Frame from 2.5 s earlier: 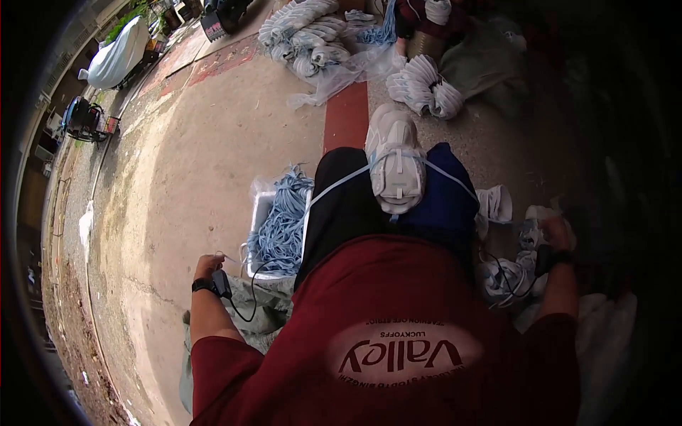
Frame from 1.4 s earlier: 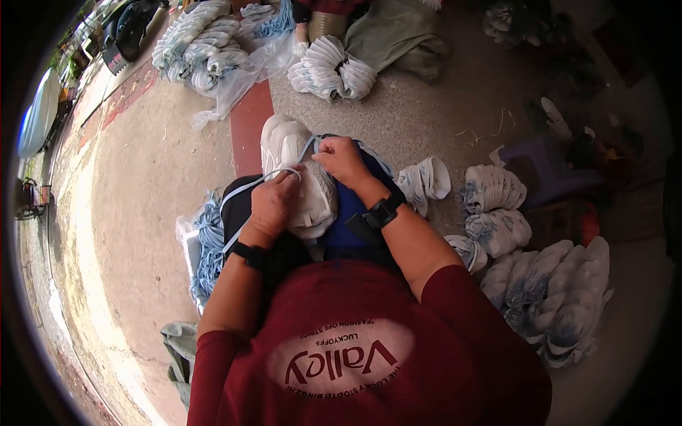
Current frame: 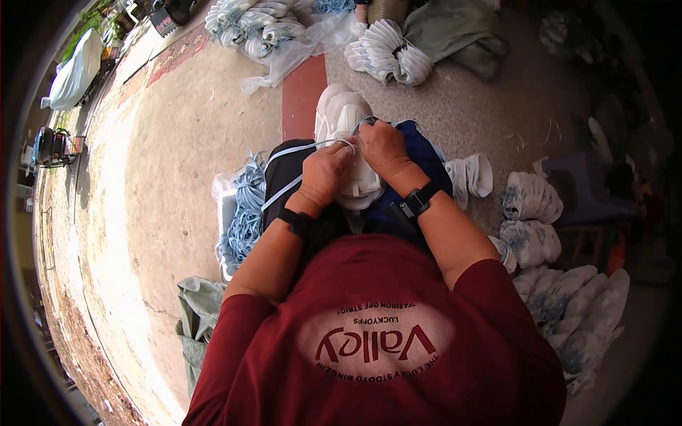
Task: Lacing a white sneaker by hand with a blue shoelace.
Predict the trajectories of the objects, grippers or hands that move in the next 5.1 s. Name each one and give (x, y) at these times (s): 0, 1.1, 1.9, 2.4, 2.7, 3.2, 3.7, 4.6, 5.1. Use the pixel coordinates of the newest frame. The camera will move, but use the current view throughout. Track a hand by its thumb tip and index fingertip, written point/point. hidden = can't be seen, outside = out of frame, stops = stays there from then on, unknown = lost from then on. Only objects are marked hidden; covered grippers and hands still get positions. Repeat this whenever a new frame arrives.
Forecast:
light blue shoelace: (350, 140) (359, 136) (350, 141) (346, 151) (329, 149) (337, 137) (344, 131) stops
left hand: (348, 158)/(353, 152) (363, 146)/(354, 144) (372, 229)/(371, 222) (345, 175)/(342, 173) (306, 167)/(305, 170) (339, 144)/(341, 148) (342, 134)/(338, 134) (342, 141)/(339, 137) (337, 144)/(337, 140)
right hand: (363, 133)/(369, 132) (373, 144)/(374, 140) (376, 141)/(378, 139) (353, 168)/(356, 171) (341, 130)/(339, 128) (354, 153)/(350, 136) (353, 150)/(351, 131) (351, 142)/(352, 133) (348, 148)/(352, 141)

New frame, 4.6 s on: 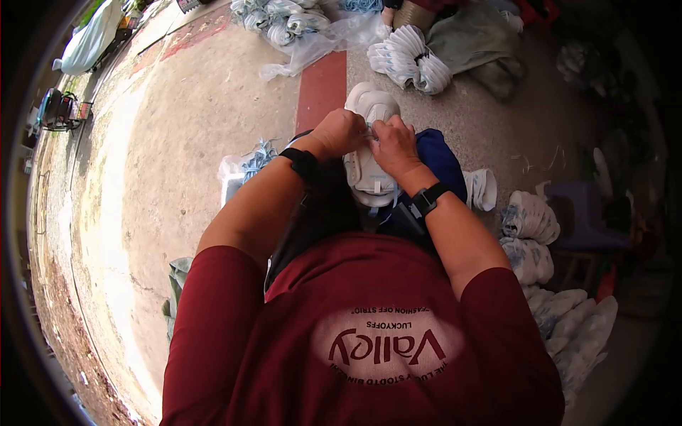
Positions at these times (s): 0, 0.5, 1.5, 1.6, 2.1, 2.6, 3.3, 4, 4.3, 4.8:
white sneaker: (371, 147) (369, 149) (374, 148) (378, 148) (374, 148) (378, 161) stops
light blue shoelace: (369, 129) (366, 132) (364, 131) (374, 134) (387, 146) (392, 149) (392, 159) (390, 158) (385, 157) (380, 161)
left hand: (364, 139)/(361, 134) (358, 140)/(358, 137) (358, 138)/(361, 133) (359, 136)/(358, 130) (391, 204)/(398, 198) (416, 236)/(419, 233) (397, 149)/(399, 141) (388, 158)/(386, 153) (377, 158)/(377, 155) (369, 168)/(368, 166)
right hand: (372, 141)/(375, 132) (368, 146)/(373, 140) (366, 152)/(367, 153) (374, 187)/(376, 187) (537, 143)/(523, 166) (438, 157)/(429, 144) (415, 143)/(408, 138) (394, 162)/(394, 169) (388, 166)/(383, 177) (379, 181)/(373, 194)

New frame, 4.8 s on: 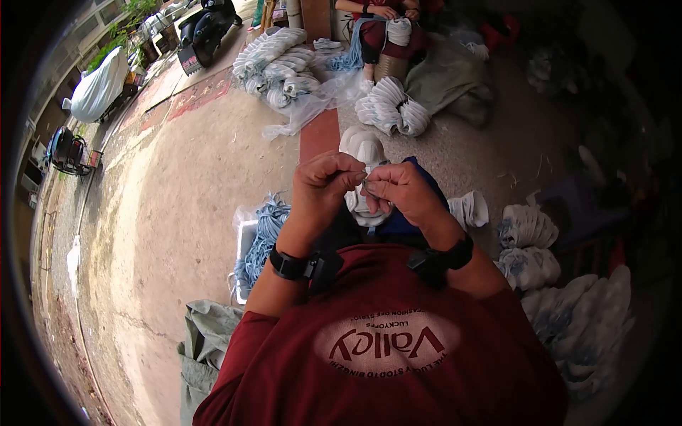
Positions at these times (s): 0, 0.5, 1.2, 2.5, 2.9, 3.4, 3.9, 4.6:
white sneaker: (365, 179) (366, 172) (371, 179) (364, 173) (363, 171) (362, 168) (356, 171) (352, 172)
light blue shoelace: (367, 170) (364, 164) (390, 178) (364, 171) (363, 172) (364, 170) (356, 166) (358, 167)
left hand: (360, 176)/(359, 174) (382, 215)/(392, 200) (379, 166)/(377, 154) (395, 205)/(380, 216) (396, 203)/(380, 214) (398, 205)/(381, 213) (402, 212)/(384, 217) (402, 215)/(385, 217)
right hand: (368, 185)/(366, 196) (381, 102)/(379, 112) (445, 175)/(416, 186) (376, 176)/(378, 172) (382, 166)/(381, 164) (385, 156)/(385, 162) (358, 170)/(358, 161) (364, 163)/(367, 162)

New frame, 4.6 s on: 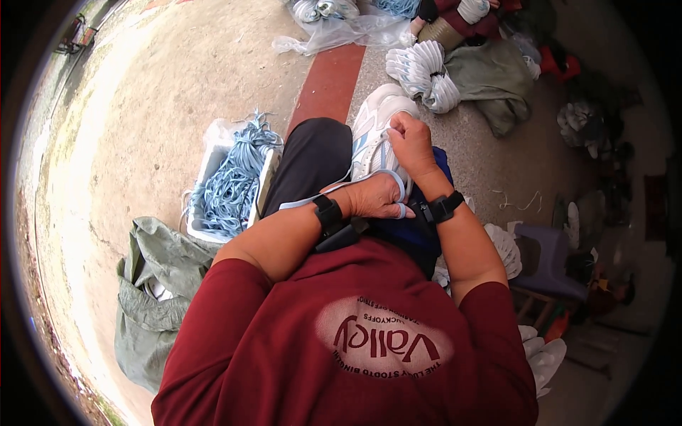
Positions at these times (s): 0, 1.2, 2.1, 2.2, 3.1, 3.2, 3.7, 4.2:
white sneaker: (379, 147) (390, 155) (410, 158) (410, 158) (390, 155) (388, 155) (395, 153) (394, 156)
light blue shoelace: (382, 135) (392, 139) (403, 152) (409, 153) (389, 145) stops
left hand: (410, 216)/(389, 207) (439, 263)/(399, 264) (397, 238)/(378, 233) (288, 170)/(301, 207) (378, 160)/(372, 134) (375, 160)/(374, 134) (384, 141)/(381, 138) (376, 161)/(377, 159)
right hand: (388, 133)/(392, 132) (387, 124)/(381, 125) (425, 185)/(434, 192) (454, 196)/(455, 210) (390, 172)/(408, 153) (391, 167)/(407, 151) (399, 160)/(411, 153) (401, 161)/(399, 146)

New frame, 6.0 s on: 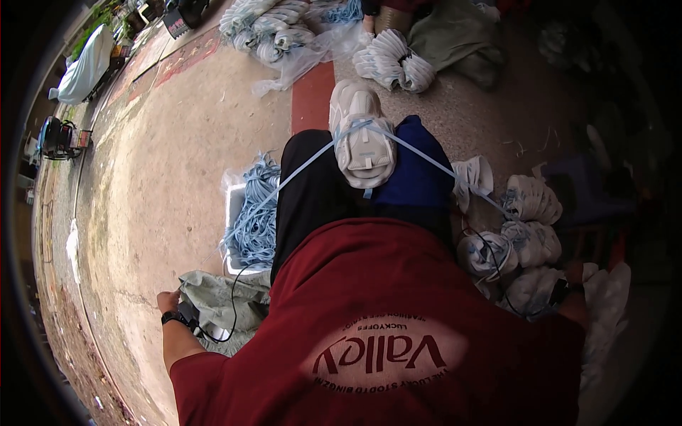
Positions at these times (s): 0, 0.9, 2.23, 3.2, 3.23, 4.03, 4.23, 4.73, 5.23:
light blue shoelace: (361, 125) (356, 127) (369, 117) (344, 119) (344, 120) (344, 123) (343, 124) (361, 122) (362, 130)
left hand: (178, 303)/(177, 308) (327, 134)/(321, 138) (364, 129)/(359, 130) (337, 123)/(336, 123) (337, 124)/(336, 124) (343, 135)/(337, 133) (337, 135)/(336, 132) (340, 131)/(335, 131) (317, 139)/(313, 141)
right hand: (563, 252)/(565, 250) (380, 124)/(383, 126) (368, 129)/(367, 130) (354, 132)/(351, 130) (355, 131)/(351, 129) (347, 133)/(348, 128) (344, 135)/(348, 131) (434, 112)/(432, 114) (460, 141)/(461, 147)

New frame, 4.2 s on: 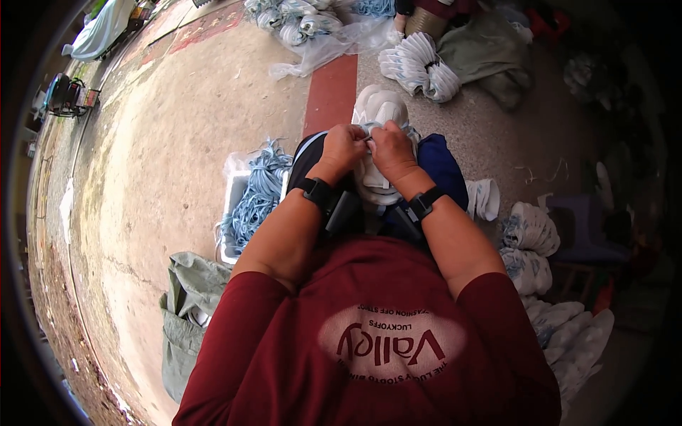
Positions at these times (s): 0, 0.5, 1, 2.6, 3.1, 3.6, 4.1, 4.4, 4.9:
light blue shoelace: (371, 131) (389, 135) (389, 142) (385, 140) stops
left hand: (364, 142)/(362, 138) (366, 139)/(361, 138) (341, 144)/(337, 145) (375, 123)/(369, 132) (365, 137)/(355, 140) (360, 140)/(351, 146) (358, 144)/(349, 144) (281, 134)/(273, 133) (339, 157)/(334, 149)
right hand: (371, 143)/(375, 139) (467, 137)/(464, 139) (487, 170)/(487, 176) (399, 168)/(404, 158) (404, 154)/(409, 155) (404, 139)/(406, 144) (413, 145)/(413, 153) (485, 172)/(493, 168) (439, 157)/(440, 142)

